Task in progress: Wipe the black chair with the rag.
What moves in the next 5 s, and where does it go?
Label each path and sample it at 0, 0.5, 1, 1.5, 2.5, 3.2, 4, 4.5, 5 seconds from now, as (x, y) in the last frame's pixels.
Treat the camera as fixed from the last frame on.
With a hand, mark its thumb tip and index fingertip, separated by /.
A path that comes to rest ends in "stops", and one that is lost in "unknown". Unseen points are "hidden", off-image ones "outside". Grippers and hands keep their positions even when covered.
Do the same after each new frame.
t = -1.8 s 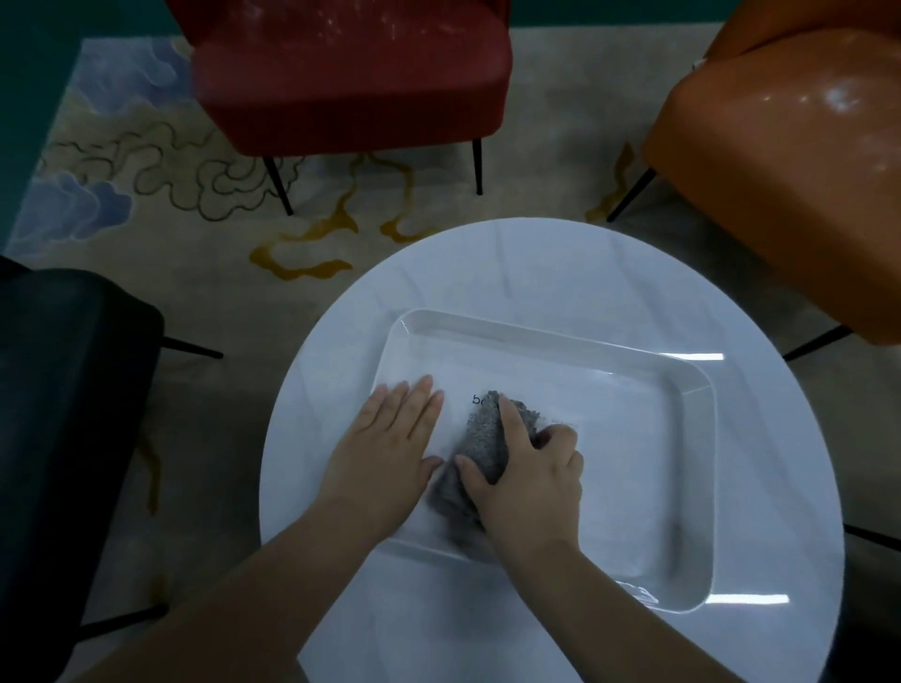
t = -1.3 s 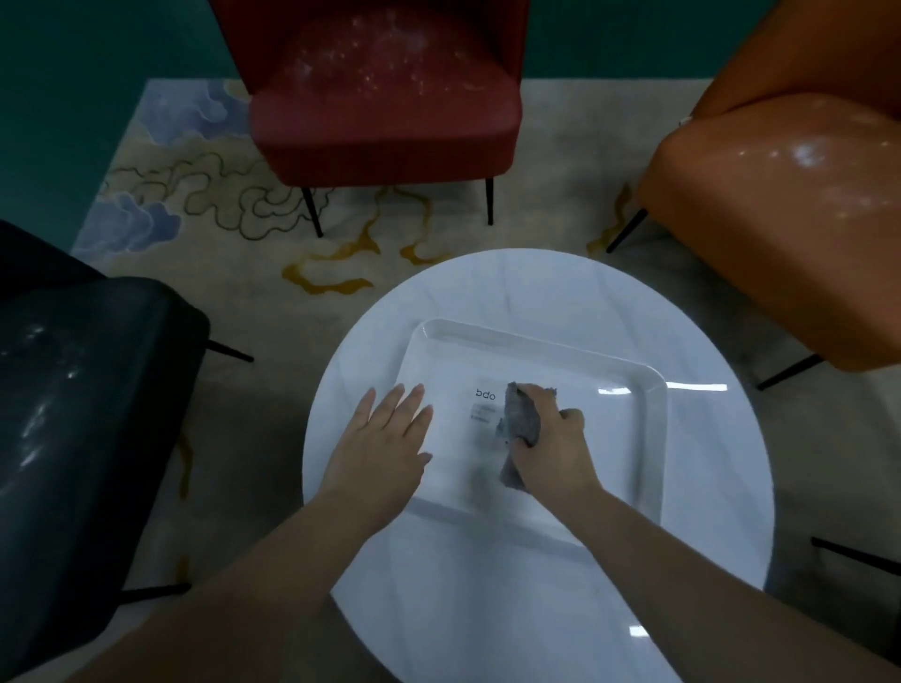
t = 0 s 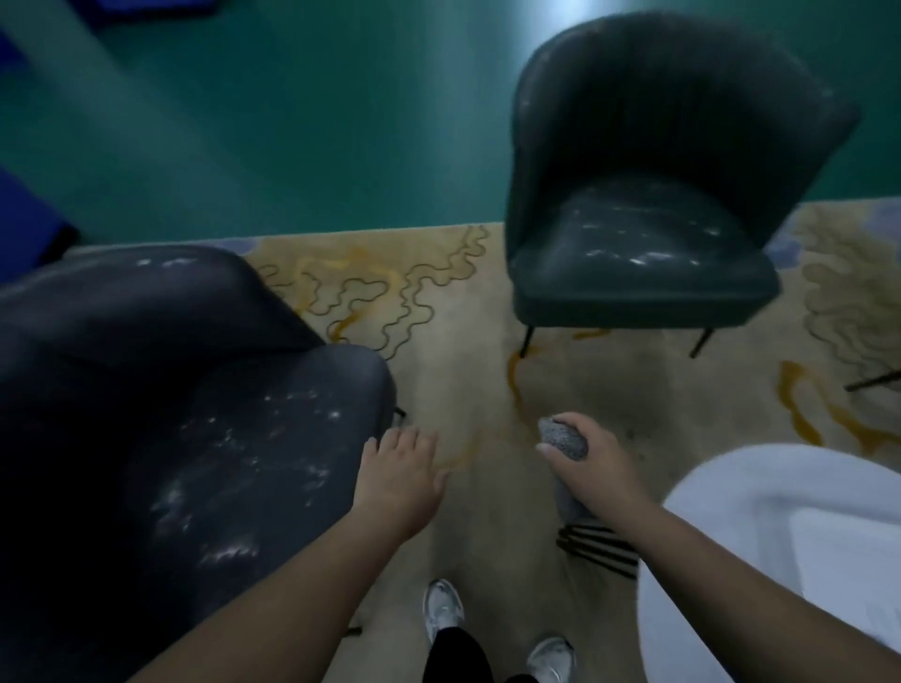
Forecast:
gray rag: (566, 453) (359, 416) (264, 373) (193, 426) (165, 594) (202, 609) (222, 612) (204, 630) (230, 612)
left hand: (447, 462)/(434, 421) (258, 471)/(234, 442) (192, 477)/(155, 474) (163, 547)/(123, 564) (227, 637)/(207, 655) (238, 636)/(202, 670) (242, 642)/(208, 672) (243, 641)/(210, 671) (252, 634)/(219, 660)
right hand: (539, 444)/(550, 421) (338, 406)/(337, 382) (243, 381)/(234, 362) (176, 434)/(148, 426) (171, 591)/(137, 611) (214, 595)/(182, 624) (245, 602)/(232, 617) (210, 621)/(186, 644) (232, 605)/(223, 618)

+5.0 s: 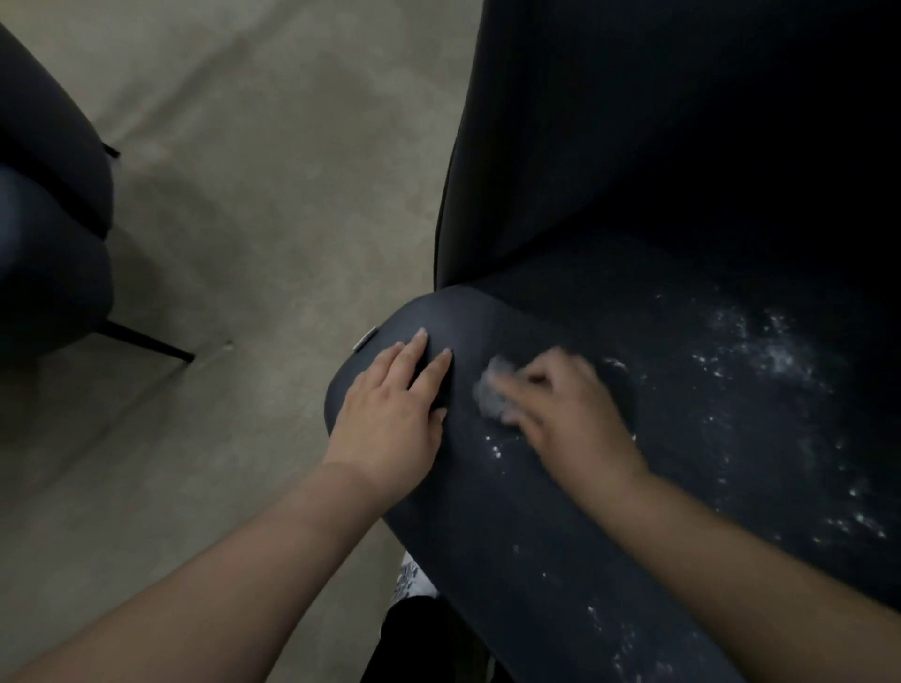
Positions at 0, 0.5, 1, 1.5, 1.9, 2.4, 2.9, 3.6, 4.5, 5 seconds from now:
gray rag: (498, 390) (506, 438) (536, 478) (656, 423) (692, 402) (642, 340) (645, 357) (731, 279) (681, 284) (780, 292)
left hand: (442, 402)/(445, 342) (435, 416)/(442, 353) (437, 438)/(446, 372) (474, 445)/(471, 376) (529, 424)/(515, 354) (533, 405)/(523, 342) (571, 384)/(557, 320) (609, 355)/(590, 299) (592, 347)/(576, 293) (633, 340)/(621, 286)
right hand: (505, 402)/(498, 373) (516, 464)/(497, 427) (544, 497)/(528, 466) (656, 440)/(656, 412) (694, 420)/(694, 388) (643, 359)/(643, 333) (650, 372)/(648, 350) (731, 288)/(737, 279) (686, 302)/(677, 284) (784, 308)/(778, 283)

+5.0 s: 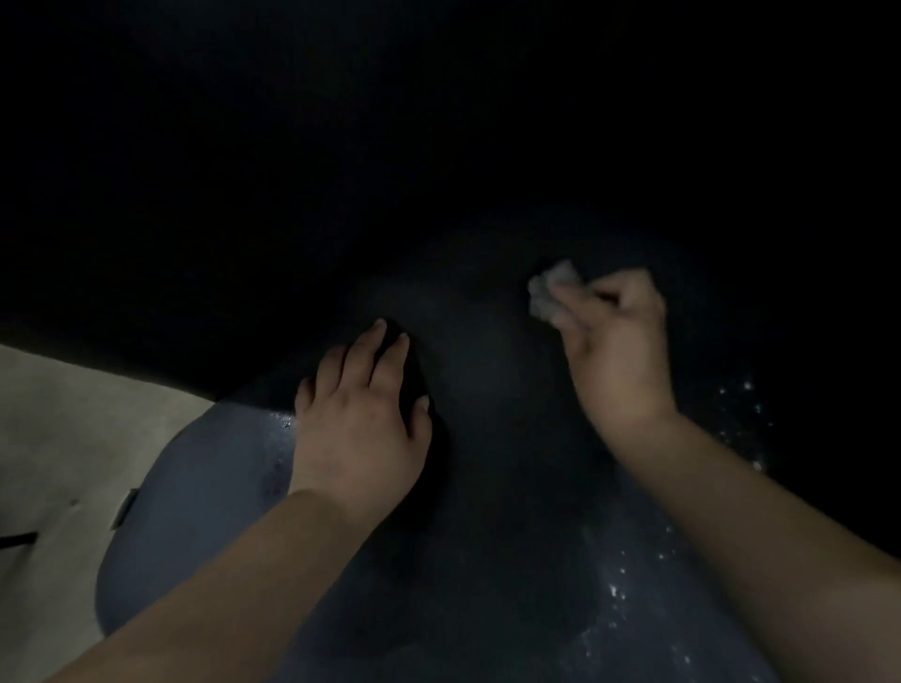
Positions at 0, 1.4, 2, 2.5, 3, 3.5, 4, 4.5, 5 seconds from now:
gray rag: (556, 293) (585, 437) (661, 340) (699, 314) (766, 374) (818, 485) (745, 531) (618, 553) (637, 534)
left hand: (420, 403)/(396, 342) (490, 398)/(479, 330) (543, 404)/(531, 335) (564, 382)/(554, 315) (558, 387)/(549, 322) (526, 449)/(525, 376) (493, 515)/(492, 433) (462, 552)/(461, 471) (445, 572)/(444, 495)
right hand: (564, 309)/(552, 284) (586, 459)/(579, 427) (672, 363)/(665, 327) (697, 324)/(710, 313) (769, 390)/(762, 360) (808, 504)/(825, 478) (731, 553)/(746, 521) (622, 594)/(609, 554) (638, 566)/(631, 524)

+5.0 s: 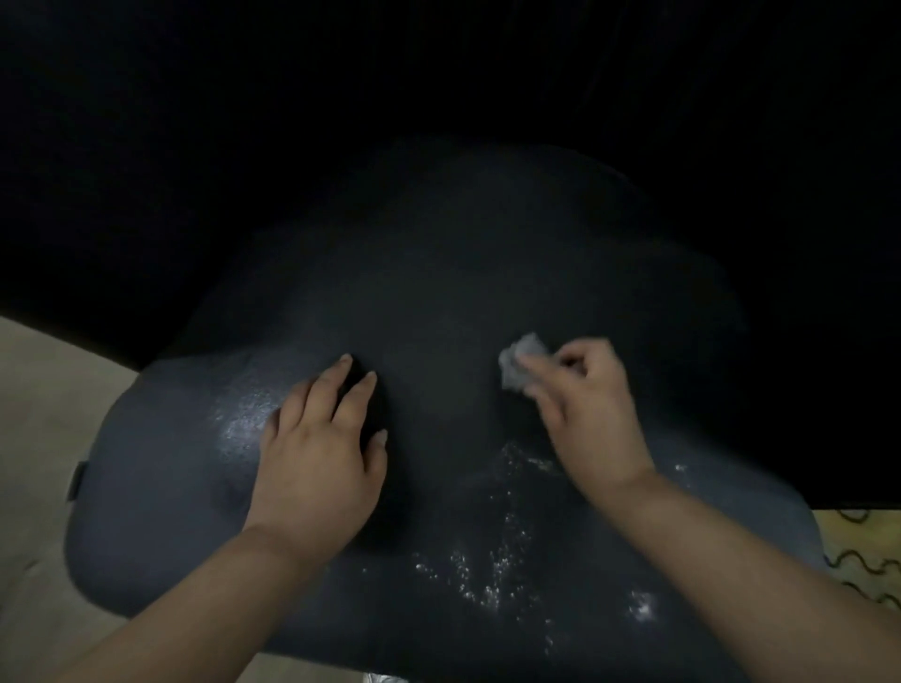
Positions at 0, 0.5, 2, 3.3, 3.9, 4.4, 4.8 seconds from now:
gray rag: (525, 363) (556, 353) (403, 486) (412, 542) (583, 561) (612, 520) (665, 518)
left hand: (378, 436)/(364, 379) (350, 466)/(332, 409) (294, 559)/(263, 493) (334, 597)/(270, 512) (446, 601)/(402, 505) (496, 603)/(458, 501) (511, 590)/(474, 497)
right hand: (533, 389)/(517, 356) (560, 375)/(558, 337) (419, 513)/(404, 466) (434, 569)/(404, 538) (602, 578)/(582, 549) (622, 544)/(610, 511) (670, 546)/(664, 509)

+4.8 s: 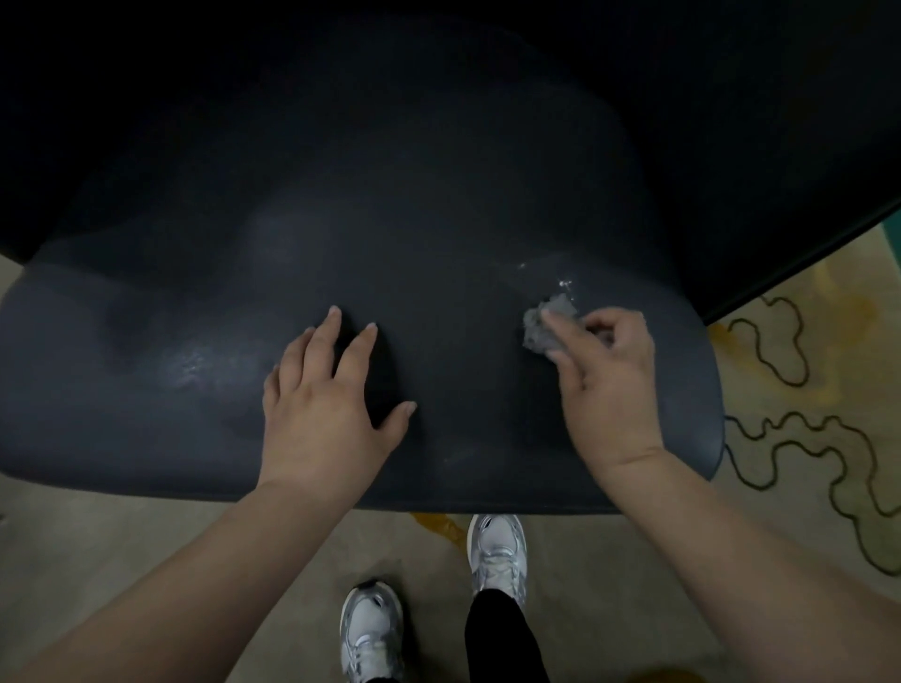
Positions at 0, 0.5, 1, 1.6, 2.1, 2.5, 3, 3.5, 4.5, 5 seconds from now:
gray rag: (550, 325) (531, 322) (532, 309) (528, 213) (536, 208) (552, 291) (472, 406) (527, 392) outside hidden
left hand: (407, 405)/(365, 327) (426, 359)/(374, 289) (435, 349)/(380, 282) (434, 350)/(380, 287) (435, 349)/(380, 284) (398, 364)/(366, 301) (324, 407)/(295, 348) (286, 422)/(260, 358) unknown
right hand: (558, 353)/(547, 315) (541, 348)/(528, 312) (544, 335)/(528, 298) (523, 228)/(521, 207) (535, 221)/(549, 212) (556, 320)/(546, 282) (471, 425)/(480, 404) (527, 416)/(535, 387) outside unknown

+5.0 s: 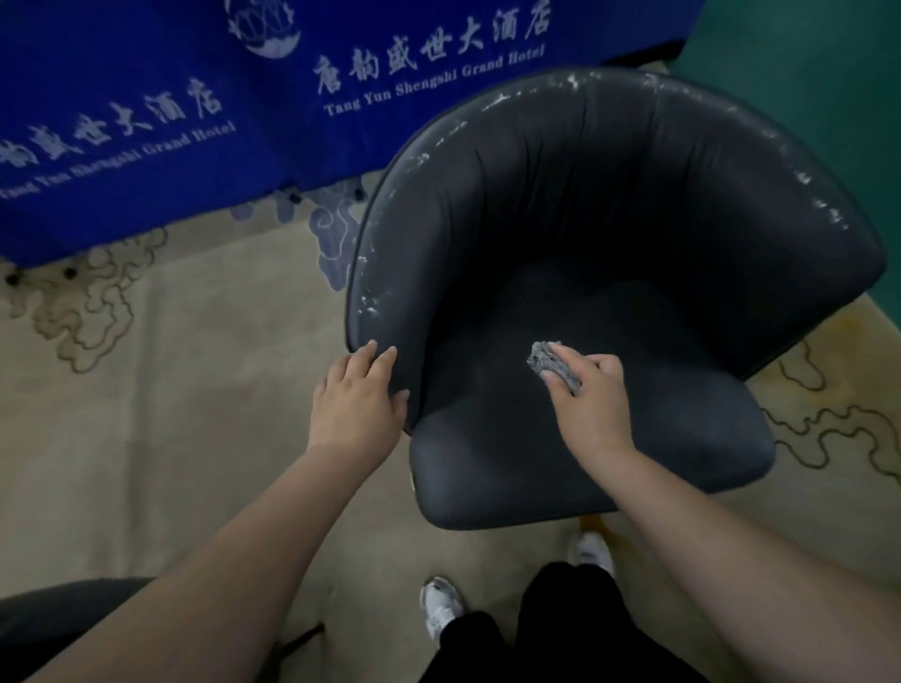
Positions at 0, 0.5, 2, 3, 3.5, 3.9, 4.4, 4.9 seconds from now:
gray rag: (553, 365) (463, 301) (368, 302) (385, 259) (383, 244) (372, 241) stops
left hand: (403, 387)/(385, 343) (342, 298)/(331, 260) (356, 282)/(360, 226) (353, 280)/(360, 220) (352, 287)/(359, 218) (352, 286)/(359, 215) (353, 287)/(359, 213) (359, 271)/(362, 202)
right hand: (549, 371)/(551, 342) (458, 305)/(462, 279) (366, 316)/(373, 280) (380, 267)/(386, 244) (379, 254)/(379, 228) (370, 253)/(367, 231) (372, 249)/(367, 230) (373, 246)/(366, 225)

